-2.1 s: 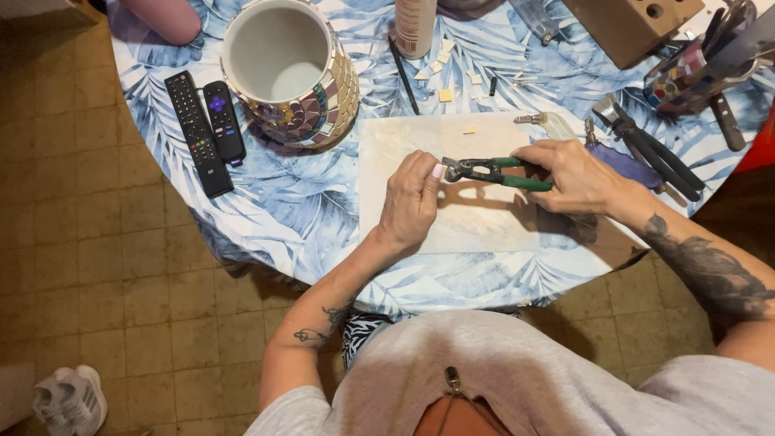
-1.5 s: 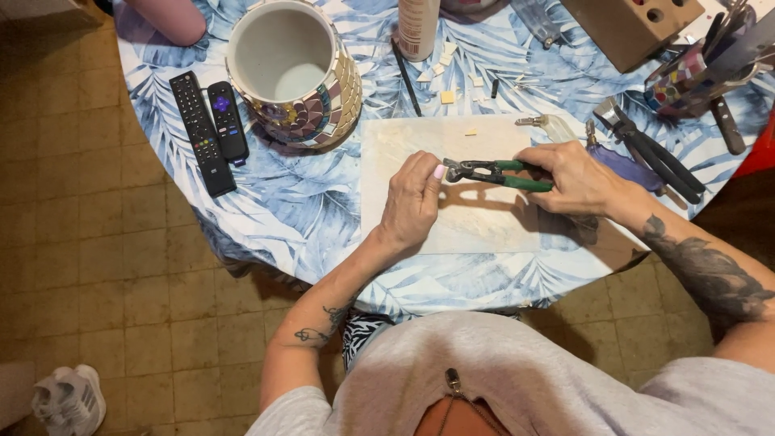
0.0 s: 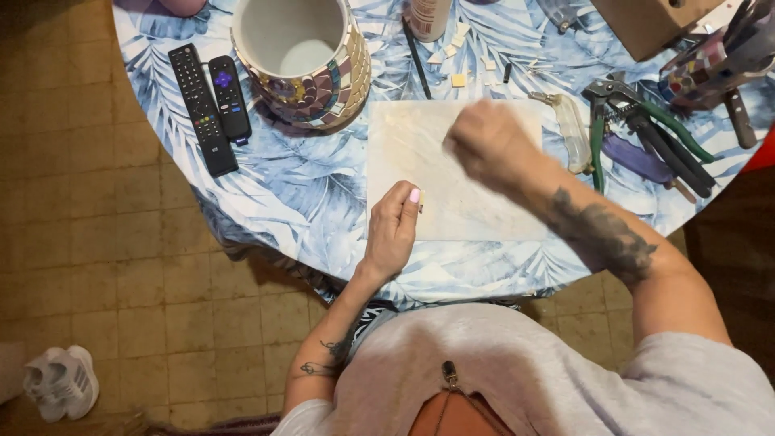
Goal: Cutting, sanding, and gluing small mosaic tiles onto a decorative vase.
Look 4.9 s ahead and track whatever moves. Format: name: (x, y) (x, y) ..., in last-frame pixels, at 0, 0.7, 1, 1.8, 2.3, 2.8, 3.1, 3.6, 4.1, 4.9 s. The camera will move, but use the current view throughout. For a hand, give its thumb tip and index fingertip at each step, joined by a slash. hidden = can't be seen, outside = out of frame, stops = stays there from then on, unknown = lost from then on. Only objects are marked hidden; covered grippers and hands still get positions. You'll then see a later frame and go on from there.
small yellow mosaic tile: (420, 203) (432, 192) (440, 180) (464, 190) (478, 190) (481, 174) (480, 174) hidden hidden hidden
left hand: (414, 191)/(416, 212) (424, 178)/(427, 199) (429, 175)/(445, 190) (463, 200)/(460, 182) (467, 244)/(469, 215) (477, 191)/(479, 165) (475, 183)/(483, 171) (461, 237)/(469, 212) (476, 266)/(468, 214) (478, 271)/(471, 211)
right hand: (450, 134)/(458, 150) (495, 78)/(501, 65) (449, 180)/(446, 174) (475, 179)/(484, 168) (482, 192)/(491, 191) (486, 177)/(476, 186) (482, 173)/(475, 189) (488, 198)/(498, 200) (495, 214)/(506, 215) (468, 180)/(479, 183)

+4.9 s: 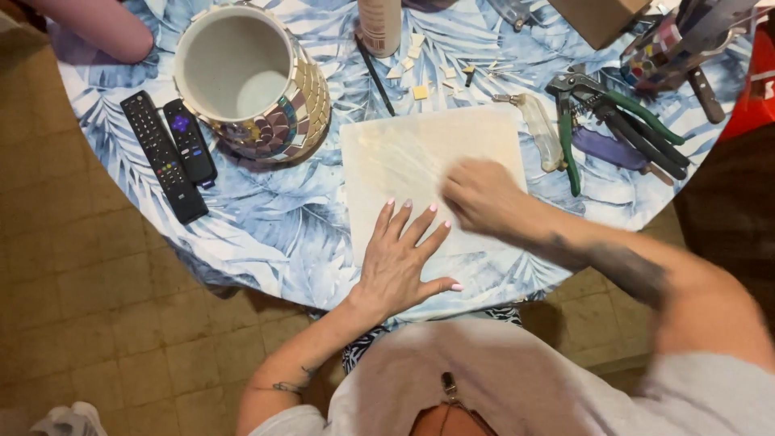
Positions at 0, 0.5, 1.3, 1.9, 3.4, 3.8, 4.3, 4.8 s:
left hand: (462, 289)/(447, 227) (462, 294)/(448, 226) (463, 294)/(449, 225) (460, 294)/(446, 225) (466, 298)/(448, 224) (468, 269)/(449, 218) (467, 220)/(471, 199) (462, 221)/(461, 202)
right hand: (442, 195)/(453, 197) (486, 226)/(497, 229) (428, 183)/(438, 183) (447, 198)/(456, 196) (361, 140)/(373, 143) (514, 210)/(519, 214) (467, 207)/(472, 228) (464, 206)/(473, 239)

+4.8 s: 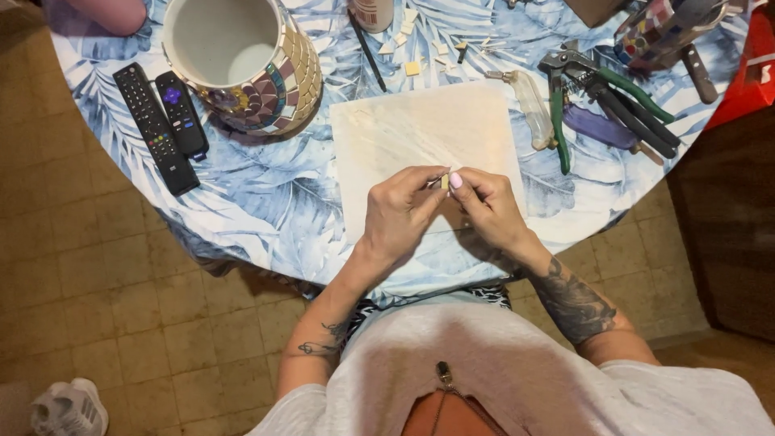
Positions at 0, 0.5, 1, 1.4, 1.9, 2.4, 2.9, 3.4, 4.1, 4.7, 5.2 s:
left hand: (448, 189)/(447, 170) (444, 247)/(439, 202) (446, 260)/(436, 203) (448, 260)/(436, 205) (448, 262)/(435, 203) (451, 254)/(443, 201) (443, 191)/(445, 161) (442, 189)/(443, 168) (440, 192)/(447, 169) (430, 230)/(428, 199) (428, 230)/(428, 198)
right hand: (449, 173)/(458, 208) (456, 186)/(469, 186) (479, 203)/(489, 201) (356, 119)/(368, 126) (411, 153)/(424, 153) (502, 202)/(519, 204) (445, 168)/(453, 202) (452, 178)/(442, 208) (443, 179)/(443, 208) (467, 194)/(478, 195) (411, 159)/(425, 157)

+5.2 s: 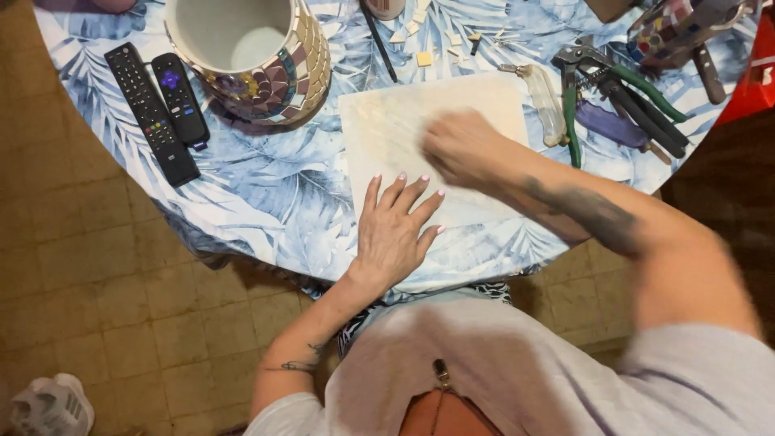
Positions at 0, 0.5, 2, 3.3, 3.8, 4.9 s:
small yellow mosaic tile: hidden (453, 173) hidden (454, 184) stops
left hand: (440, 227)/(441, 195) (461, 198)/(445, 163) (456, 238)/(445, 197) (456, 196)/(459, 176) (458, 193)/(456, 179) (443, 194)/(447, 177)
right hand: (422, 155)/(436, 153) (462, 166)/(461, 199) (476, 186)/(491, 190) (443, 191)/(461, 205) (447, 186)/(454, 208) (456, 178)/(463, 198)

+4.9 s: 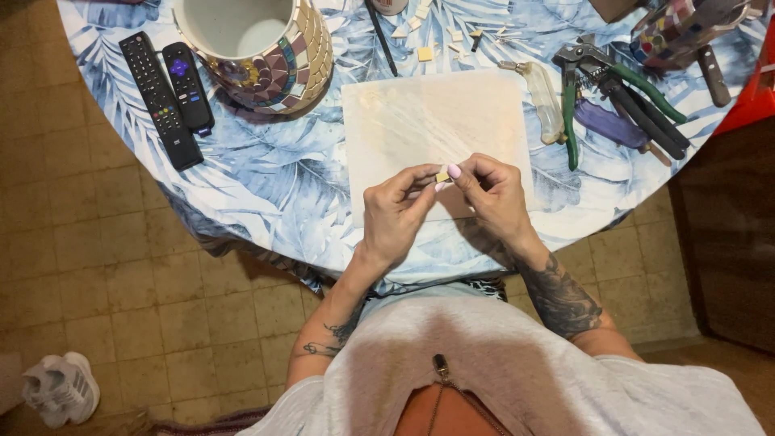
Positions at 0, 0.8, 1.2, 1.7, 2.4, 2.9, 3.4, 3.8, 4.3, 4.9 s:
small yellow mosaic tile: (442, 176) (443, 164) (447, 167) (450, 170) (456, 154) (463, 194) (452, 190) (441, 170) (491, 144) (502, 139)
mosaic-covered vase: (254, 41) (254, 41) (254, 41) (257, 23) (281, 31) (377, 111) (380, 119) (371, 115) (376, 108) (367, 98)
left hand: (435, 184)/(439, 166) (428, 171)/(431, 167) (438, 168)/(432, 172) (286, 20)/(267, 59) outside/(220, 19) (346, 11)/(316, 93) (362, 29)/(312, 97) (355, 18)/(311, 87) (316, 65)/(344, 53) (325, 44)/(314, 61)
right hand: (449, 169)/(455, 189) (452, 157)/(454, 160) (449, 167)/(453, 157) (454, 166)/(455, 158) (458, 164)/(464, 146) (460, 202)/(471, 187) (450, 198)/(459, 188) (445, 176)/(453, 169) (476, 150)/(493, 137) (499, 147)/(505, 126)

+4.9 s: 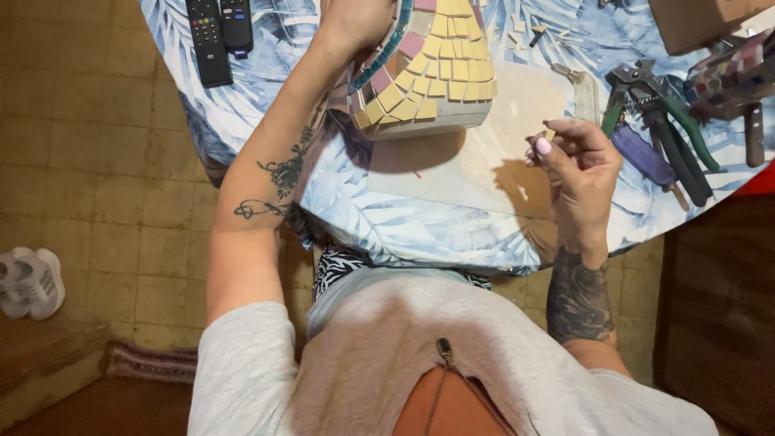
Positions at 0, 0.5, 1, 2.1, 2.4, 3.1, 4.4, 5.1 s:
small yellow mosaic tile: (547, 136) (483, 146) (441, 133) (446, 132) (446, 132) (445, 129) hidden hidden
mosaic-covered vase: (421, 61) (428, 76) (420, 76) (423, 72) (424, 71) (421, 71) (426, 70) (436, 71)
left hand: outside/(380, 6) outside/(384, 29) outside/(371, 15) outside/(375, 18) outside/(375, 17) outside/(372, 18) outside/(380, 21) outside/(372, 21)
right hand: (543, 143)/(554, 123) (476, 152)/(492, 135) (433, 140)/(447, 119) (437, 139)/(455, 120) (436, 138)/(457, 121) (434, 145)/(465, 111) (566, 123)/(555, 113) (706, 135)/(722, 142)

